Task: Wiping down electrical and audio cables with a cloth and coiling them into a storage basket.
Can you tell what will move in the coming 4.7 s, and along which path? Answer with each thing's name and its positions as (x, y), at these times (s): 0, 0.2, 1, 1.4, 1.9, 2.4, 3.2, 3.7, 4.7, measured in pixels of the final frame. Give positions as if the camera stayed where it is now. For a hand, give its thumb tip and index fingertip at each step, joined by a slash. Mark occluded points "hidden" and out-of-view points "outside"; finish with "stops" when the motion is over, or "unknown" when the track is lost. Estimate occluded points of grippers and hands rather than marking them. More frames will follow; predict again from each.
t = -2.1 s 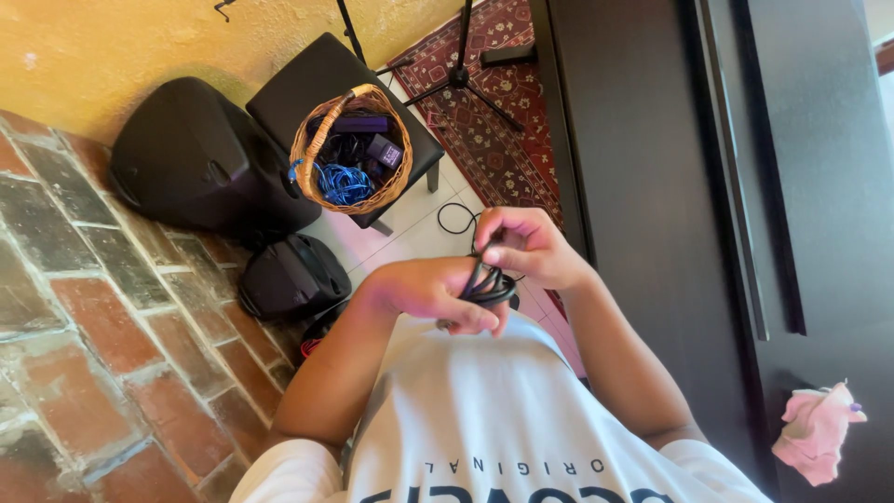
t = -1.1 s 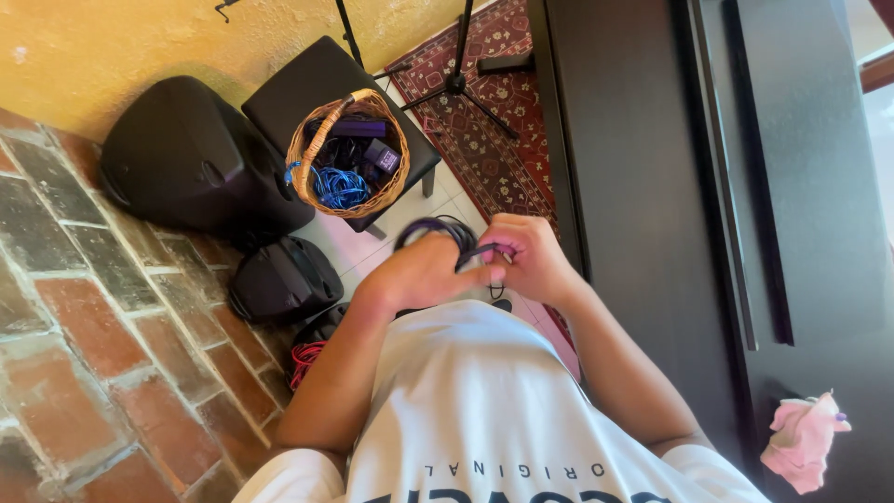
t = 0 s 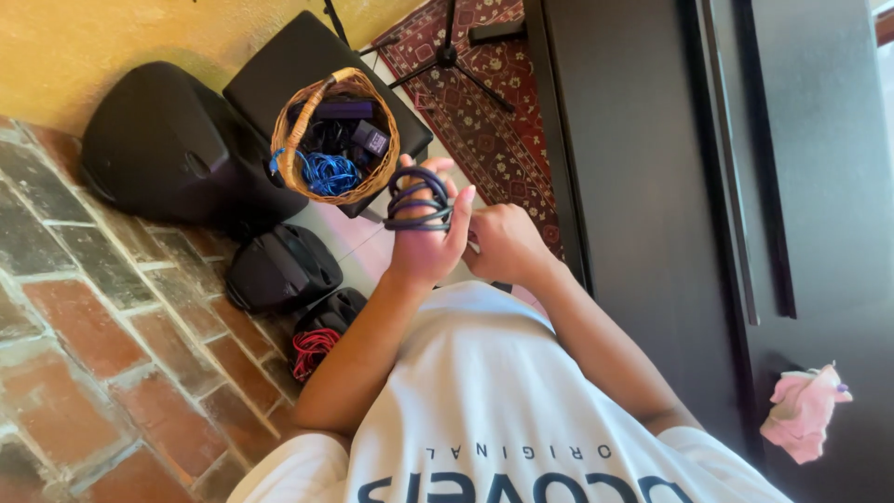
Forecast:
black audio cable with silver connectors: (418, 201) (396, 201) (458, 258) (387, 208) (405, 212) (417, 237) (431, 260) (420, 242) (399, 207)
left hand: (470, 192)/(454, 189) (442, 184)/(430, 190) (474, 296)/(459, 303) (382, 255)/(402, 215) (449, 201)/(430, 206) (457, 288)/(435, 265) (450, 303)/(438, 307) (416, 276)/(415, 290) (444, 211)/(430, 221)
right hand: (466, 250)/(470, 241) (468, 243)/(474, 237) (477, 242)/(459, 228) (453, 261)/(451, 249) (457, 261)/(445, 250) (456, 272)/(441, 261) (447, 249)/(440, 244) (443, 258)/(447, 253) (482, 226)/(475, 217)

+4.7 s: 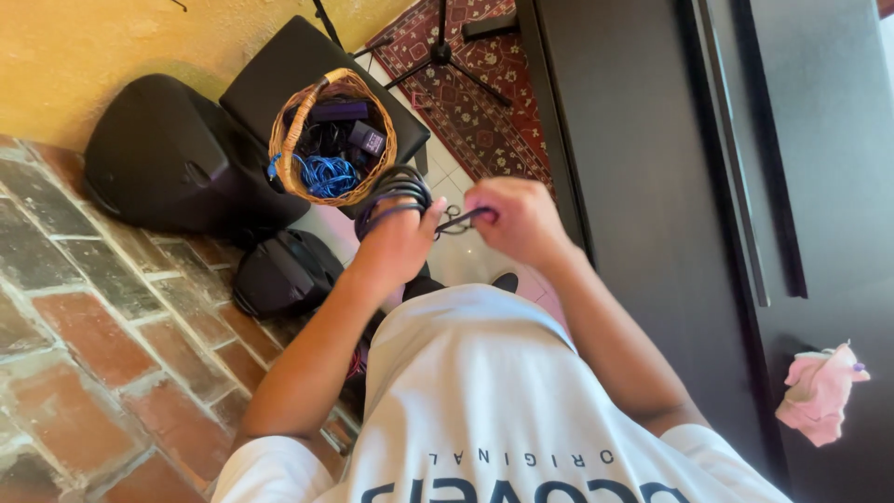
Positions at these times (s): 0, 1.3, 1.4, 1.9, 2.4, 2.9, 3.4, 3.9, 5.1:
black audio cable with silver connectors: (397, 198) (350, 193) (362, 210) (446, 220) (470, 246) (476, 244) (407, 154) (454, 184) (430, 207)
left hand: (442, 201)/(429, 212) (422, 175)/(405, 154) (426, 168)/(409, 145) (486, 237)/(457, 264) (492, 298)/(480, 288) (481, 303)/(514, 290) (473, 156)/(465, 127) (499, 211)/(485, 209) (482, 226)/(471, 199)
right hand: (481, 214)/(473, 204) (445, 262)/(459, 251) (451, 265)/(456, 251) (497, 239)/(490, 216) (510, 250)/(503, 232) (465, 232)/(469, 214) (462, 243)/(486, 243) (519, 228)/(516, 225) (455, 240)/(453, 222)

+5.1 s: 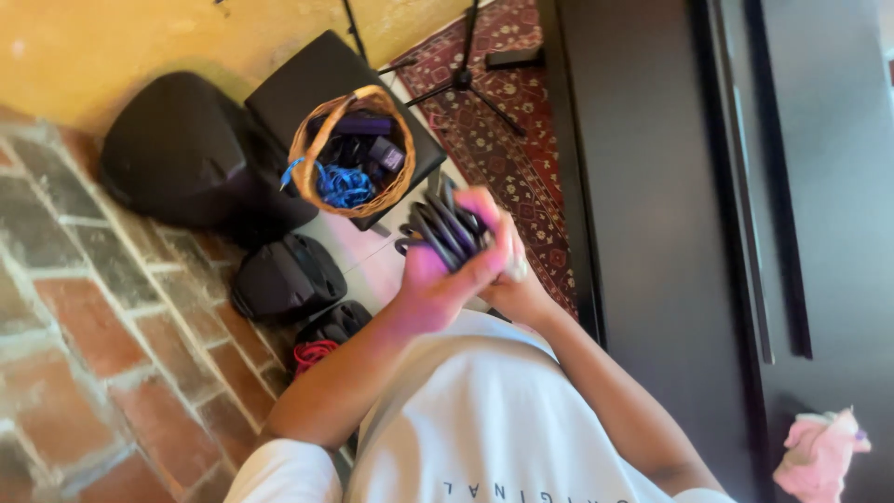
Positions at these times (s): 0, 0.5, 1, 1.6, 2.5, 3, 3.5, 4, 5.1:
black audio cable with silver connectors: (448, 231) (432, 261) (417, 329) (423, 354) (451, 389) (455, 357) (386, 300) (411, 319) (489, 323)
left hand: (506, 258)/(497, 231) (484, 256)/(456, 235) (460, 339)/(451, 331) (477, 346)/(457, 342) (484, 389)/(483, 383) (458, 424)/(470, 411) (407, 309)/(391, 293) (465, 288)/(448, 302) (532, 379)/(516, 359)
right hand: (466, 264)/(466, 246) (481, 302)/(471, 292) (476, 329)/(467, 327) (482, 353)/(461, 347) (438, 355)/(434, 354) (445, 256)/(450, 280) (453, 281)/(455, 304) (483, 326)/(474, 317) (494, 264)/(486, 264)

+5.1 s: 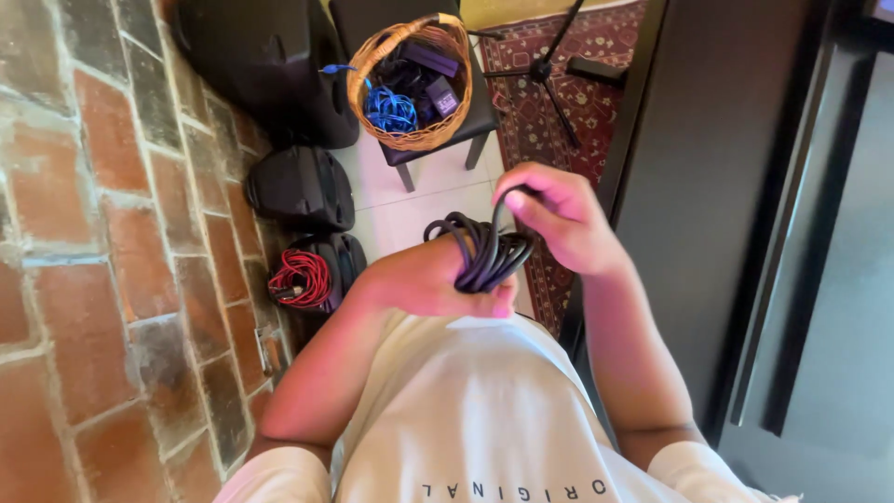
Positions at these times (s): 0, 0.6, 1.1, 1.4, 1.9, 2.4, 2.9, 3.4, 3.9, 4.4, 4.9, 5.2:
black audio cable with silver connectors: (485, 251) (397, 151) (496, 250) (481, 275) (364, 214) (434, 210) (438, 149) (397, 73) (435, 61) outside (494, 97) (491, 114)
left hand: (506, 314)/(497, 297) (475, 164)/(444, 105) (505, 301)/(512, 282) (492, 346)/(532, 315) (437, 209)/(382, 133) (491, 258)/(466, 232) (464, 209)/(464, 185) (380, 91)/(410, 116) (408, 5)/(464, 32) outside (486, 167)/(508, 140) (448, 155)/(482, 175)
right hand: (512, 197)/(504, 197) (498, 242)/(494, 256) (522, 219)/(537, 241) (503, 213)/(518, 248) (482, 275)/(494, 288) (499, 249)/(500, 244) (464, 166)/(476, 145) (435, 60)/(450, 64) (482, 106)/(468, 105) (490, 128)/(479, 156) (527, 90)/(536, 101) (529, 79)/(555, 85)

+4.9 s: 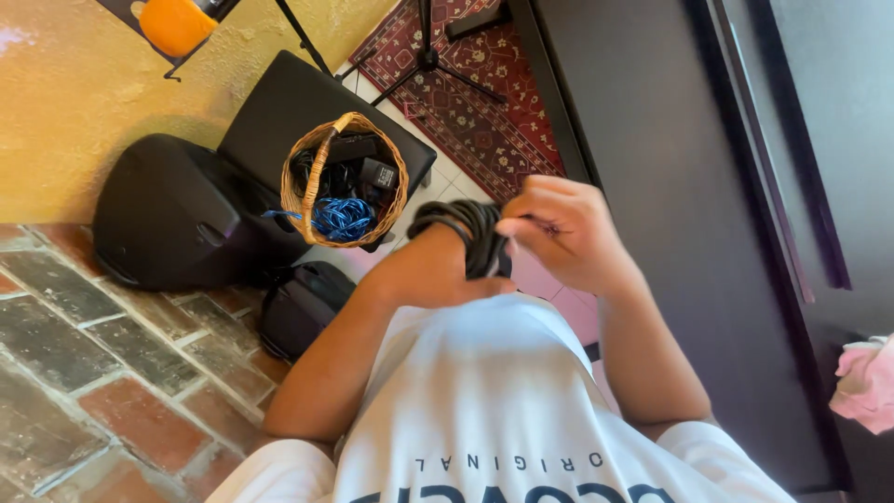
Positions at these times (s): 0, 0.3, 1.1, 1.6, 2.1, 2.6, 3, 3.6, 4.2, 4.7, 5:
black audio cable with silver connectors: (472, 233) (489, 267) (373, 183) (419, 203) (477, 248) (490, 265) (481, 268) (368, 219) (367, 209) (442, 256) (435, 272)
left hand: (506, 295)/(503, 252) (484, 338)/(516, 319) (452, 192)/(428, 170) (493, 262)/(471, 213) (524, 296)/(518, 269) (514, 330)/(519, 301) (495, 329)/(512, 307) (397, 286)/(420, 232) (439, 216)/(410, 219) (481, 303)/(471, 274) (466, 327)/(481, 282)
right hand: (501, 220)/(513, 220) (501, 219)/(520, 196) (473, 246)/(477, 256) (483, 240)/(504, 238) (482, 233)/(526, 237) (482, 221)/(523, 235) (483, 215)/(511, 228) (460, 223)/(461, 249) (458, 260)/(468, 253) (473, 272)/(496, 262) (459, 262)/(464, 255)

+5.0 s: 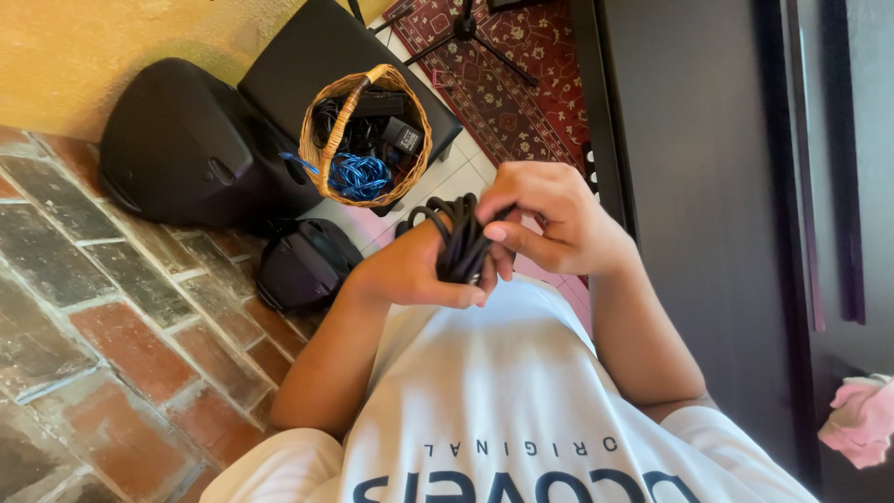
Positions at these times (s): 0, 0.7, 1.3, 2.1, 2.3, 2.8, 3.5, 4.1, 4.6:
black audio cable with silver connectors: (460, 238) (453, 221) (455, 219) (449, 186) (441, 196) (375, 172) (357, 131) (348, 144) (349, 145)
left hand: (482, 299)/(504, 256) (432, 278)/(461, 260) (428, 266)/(467, 254) (458, 202)/(443, 181) (451, 205)/(423, 187) (393, 191)/(366, 174) (375, 154)/(344, 141) (377, 162)/(340, 159) (374, 165)/(342, 159)
right hand: (487, 230)/(493, 223) (519, 184)/(454, 170) (489, 220)/(458, 226) (459, 186)/(454, 185) (453, 208)/(454, 207) (401, 189)/(399, 170) (387, 142)/(376, 117) (376, 156)/(355, 128) (374, 160)/(356, 119)

